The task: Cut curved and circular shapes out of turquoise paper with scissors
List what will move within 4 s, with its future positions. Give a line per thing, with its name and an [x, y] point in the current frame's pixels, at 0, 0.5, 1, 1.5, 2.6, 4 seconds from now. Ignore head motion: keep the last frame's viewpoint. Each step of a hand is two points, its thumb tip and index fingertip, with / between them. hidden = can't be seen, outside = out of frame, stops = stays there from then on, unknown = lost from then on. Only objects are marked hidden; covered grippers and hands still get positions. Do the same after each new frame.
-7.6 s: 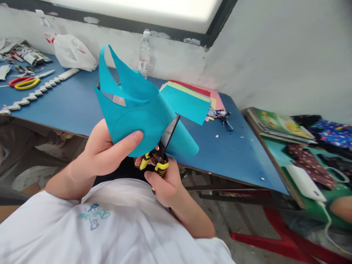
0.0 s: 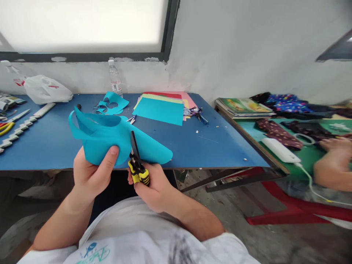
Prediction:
turquoise paper sheet with curved cutouts: [117, 139] [120, 142] [122, 146] [120, 148] [119, 148] hidden
yellow and black scissors: [137, 164] [137, 167] [138, 171] stops
left hand: [120, 148]/[117, 154] [121, 155]/[116, 164] [120, 159]/[115, 168] [118, 161]/[118, 167] [121, 163]/[117, 179] unknown
right hand: [135, 188]/[132, 182] [135, 191]/[130, 183] [135, 193]/[130, 183] [136, 194]/[132, 186] stops

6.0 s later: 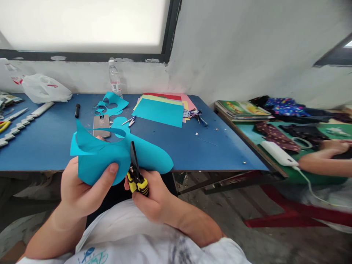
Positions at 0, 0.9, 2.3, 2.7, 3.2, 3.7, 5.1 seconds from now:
left hand: [118, 164]/[113, 175] [117, 165]/[114, 177] [118, 163]/[110, 170] [114, 160]/[113, 172] [115, 162]/[119, 169] [115, 161]/[114, 173] [114, 162]/[106, 175]

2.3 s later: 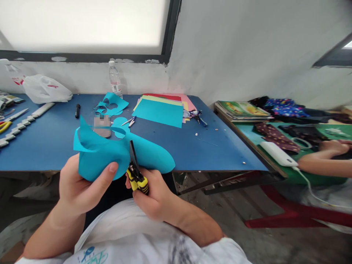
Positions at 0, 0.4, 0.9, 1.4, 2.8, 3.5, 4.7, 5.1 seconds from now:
left hand: [118, 163]/[111, 170] [115, 160]/[113, 171] [115, 162]/[119, 169] [115, 161]/[114, 173] [114, 161]/[106, 175] stops
right hand: [135, 196]/[132, 188] [135, 194]/[132, 187] [135, 196]/[131, 188] [135, 196]/[132, 188] [133, 194]/[134, 188] [132, 192]/[133, 186] stops

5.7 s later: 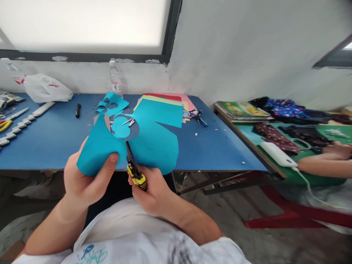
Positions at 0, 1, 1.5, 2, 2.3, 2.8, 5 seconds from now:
left hand: [114, 155]/[104, 170] [114, 159]/[106, 173] [113, 156]/[108, 170] [115, 159]/[110, 165] [116, 158]/[105, 175] [117, 157]/[110, 167] [115, 158]/[102, 172]

